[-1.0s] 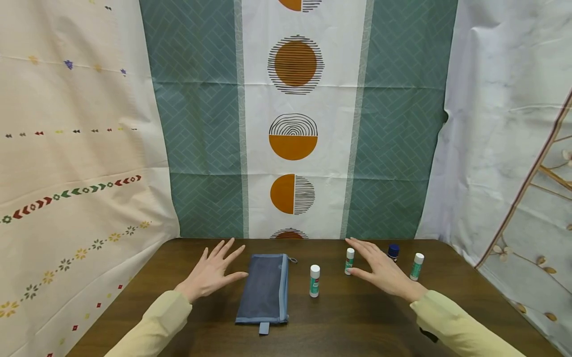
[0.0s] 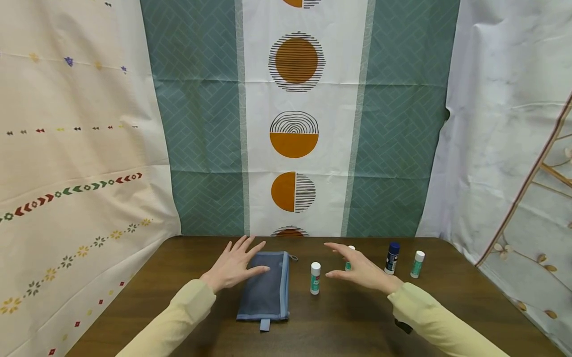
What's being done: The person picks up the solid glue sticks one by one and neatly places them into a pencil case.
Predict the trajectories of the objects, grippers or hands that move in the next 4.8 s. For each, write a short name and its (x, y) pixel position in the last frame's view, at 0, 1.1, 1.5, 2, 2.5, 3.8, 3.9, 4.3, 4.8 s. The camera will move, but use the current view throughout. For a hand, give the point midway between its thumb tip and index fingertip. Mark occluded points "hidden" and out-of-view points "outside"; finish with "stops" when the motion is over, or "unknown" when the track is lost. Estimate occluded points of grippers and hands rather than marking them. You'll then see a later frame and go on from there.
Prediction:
left hand: (263, 256) (280, 257) (283, 261) (288, 264) (286, 271) (277, 283) (277, 280) (275, 282) (271, 281)
right hand: (326, 259) (321, 260) (319, 262) (315, 263) (314, 267) (312, 272) stops

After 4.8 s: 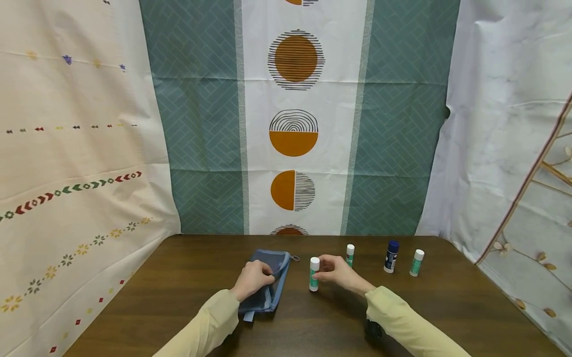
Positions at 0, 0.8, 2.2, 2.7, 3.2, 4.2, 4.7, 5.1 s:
blue mesh zippered pencil case: (267, 287) (272, 282) (274, 279) stops
green and white glue stick: (314, 275) (313, 266) (303, 261) (301, 263) (297, 267) (296, 270) stops
left hand: (270, 279) (271, 272) (275, 269) stops
right hand: (311, 271) (311, 263) (302, 256) (298, 259) (295, 263) (293, 266) stops

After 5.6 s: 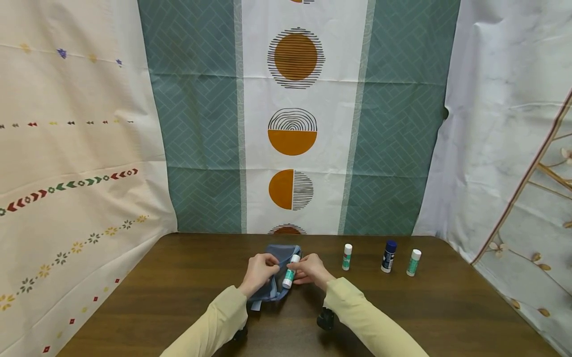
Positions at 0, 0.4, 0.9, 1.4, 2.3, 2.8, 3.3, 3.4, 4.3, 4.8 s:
right hand: (288, 268) (288, 269) (286, 270) (287, 272) (292, 270) (297, 266) (302, 262) (303, 262) (314, 262) (321, 263)

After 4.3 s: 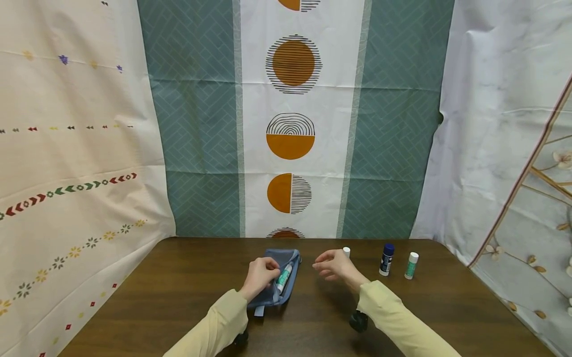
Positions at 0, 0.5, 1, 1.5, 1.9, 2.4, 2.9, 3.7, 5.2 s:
right hand: (312, 265) (319, 266) (329, 248) (337, 239) (343, 234) (345, 236) (346, 240) (346, 246) (343, 255)

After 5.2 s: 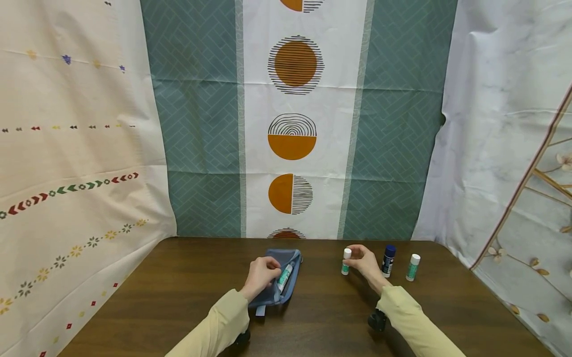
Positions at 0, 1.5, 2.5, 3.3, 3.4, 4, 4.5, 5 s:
green and white glue stick: (346, 262) (345, 261) (342, 261) (338, 259) (338, 259) (333, 260) (329, 260) (324, 260)
right hand: (344, 256) (343, 256) (339, 256) (336, 255) (335, 255) (331, 255) (325, 256) (322, 256)

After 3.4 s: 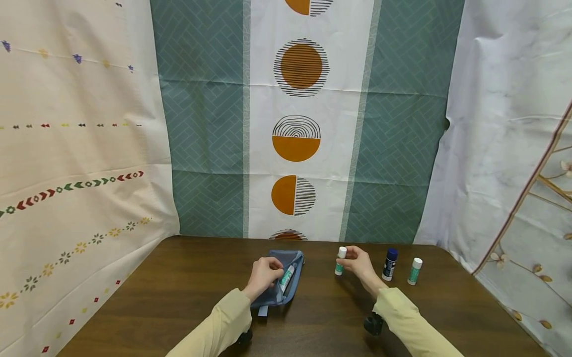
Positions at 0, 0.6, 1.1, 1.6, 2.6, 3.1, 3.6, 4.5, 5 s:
green and white glue stick: (341, 261) (336, 262) (331, 262) (327, 262) (321, 262) (320, 263) (317, 264) (310, 266) (306, 267)
right hand: (338, 256) (333, 257) (328, 257) (324, 257) (319, 257) (318, 257) (315, 257) (308, 260) (304, 260)

